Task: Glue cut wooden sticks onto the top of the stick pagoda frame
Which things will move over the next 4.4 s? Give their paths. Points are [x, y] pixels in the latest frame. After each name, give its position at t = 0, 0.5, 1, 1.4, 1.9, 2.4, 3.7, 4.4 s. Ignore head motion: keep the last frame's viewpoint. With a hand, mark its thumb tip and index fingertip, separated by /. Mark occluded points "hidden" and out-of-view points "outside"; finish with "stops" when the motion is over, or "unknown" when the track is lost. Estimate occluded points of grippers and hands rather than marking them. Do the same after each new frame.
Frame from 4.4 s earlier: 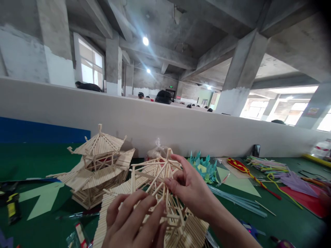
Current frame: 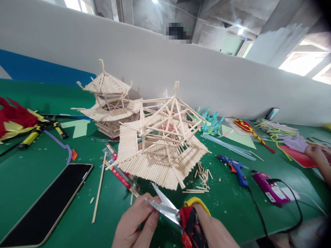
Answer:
short wooden stick: hidden hidden hidden hidden [157, 200] [157, 201] hidden [158, 207]
red and yellow handled scissors: hidden hidden [185, 224] [184, 226] [184, 217] [182, 215] [180, 223] [184, 222]
left hand: [158, 211]/[170, 204] [158, 209]/[171, 203] [159, 213]/[171, 211] [156, 214]/[163, 219] [152, 205]/[160, 205] [152, 204]/[163, 203] [153, 210]/[161, 207] [159, 208]/[164, 222]

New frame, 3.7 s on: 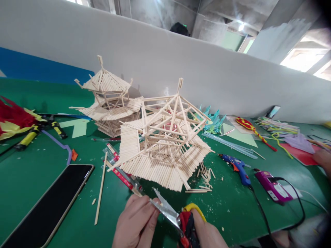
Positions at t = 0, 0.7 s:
left hand: [158, 211]/[165, 209] [164, 211]/[169, 225]
right hand: [189, 239]/[183, 217] [192, 238]/[188, 223]

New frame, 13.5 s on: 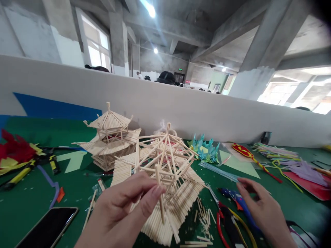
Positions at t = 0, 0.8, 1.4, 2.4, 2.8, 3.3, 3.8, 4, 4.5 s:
short wooden stick: [160, 194] [164, 153] [161, 151] stops
left hand: [163, 191]/[162, 206] [169, 144]/[170, 158] [152, 149]/[155, 151] [154, 152]/[161, 147] [154, 157]/[161, 148] [150, 158]/[159, 150] [149, 160]/[160, 151] [148, 159]/[162, 151] [146, 169]/[160, 168]
right hand: [237, 188]/[237, 184] [169, 155]/[167, 161] [173, 155]/[177, 158] [170, 155]/[177, 155] [168, 154]/[177, 156] [167, 154]/[173, 159] [166, 155]/[172, 160] stops

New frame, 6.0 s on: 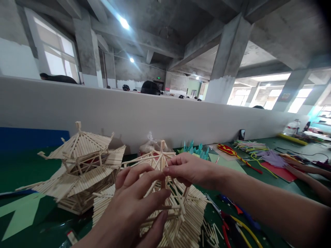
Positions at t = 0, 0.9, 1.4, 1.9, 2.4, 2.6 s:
left hand: [157, 208]/[175, 199] [145, 209]/[167, 200] [153, 211]/[174, 199] [155, 200]/[169, 201] [157, 197]/[170, 199] [156, 197]/[170, 201]
right hand: [165, 177]/[173, 179] [162, 172]/[175, 177] [159, 173]/[173, 181] [157, 176]/[178, 179] [161, 177]/[175, 181] [161, 174]/[174, 179]

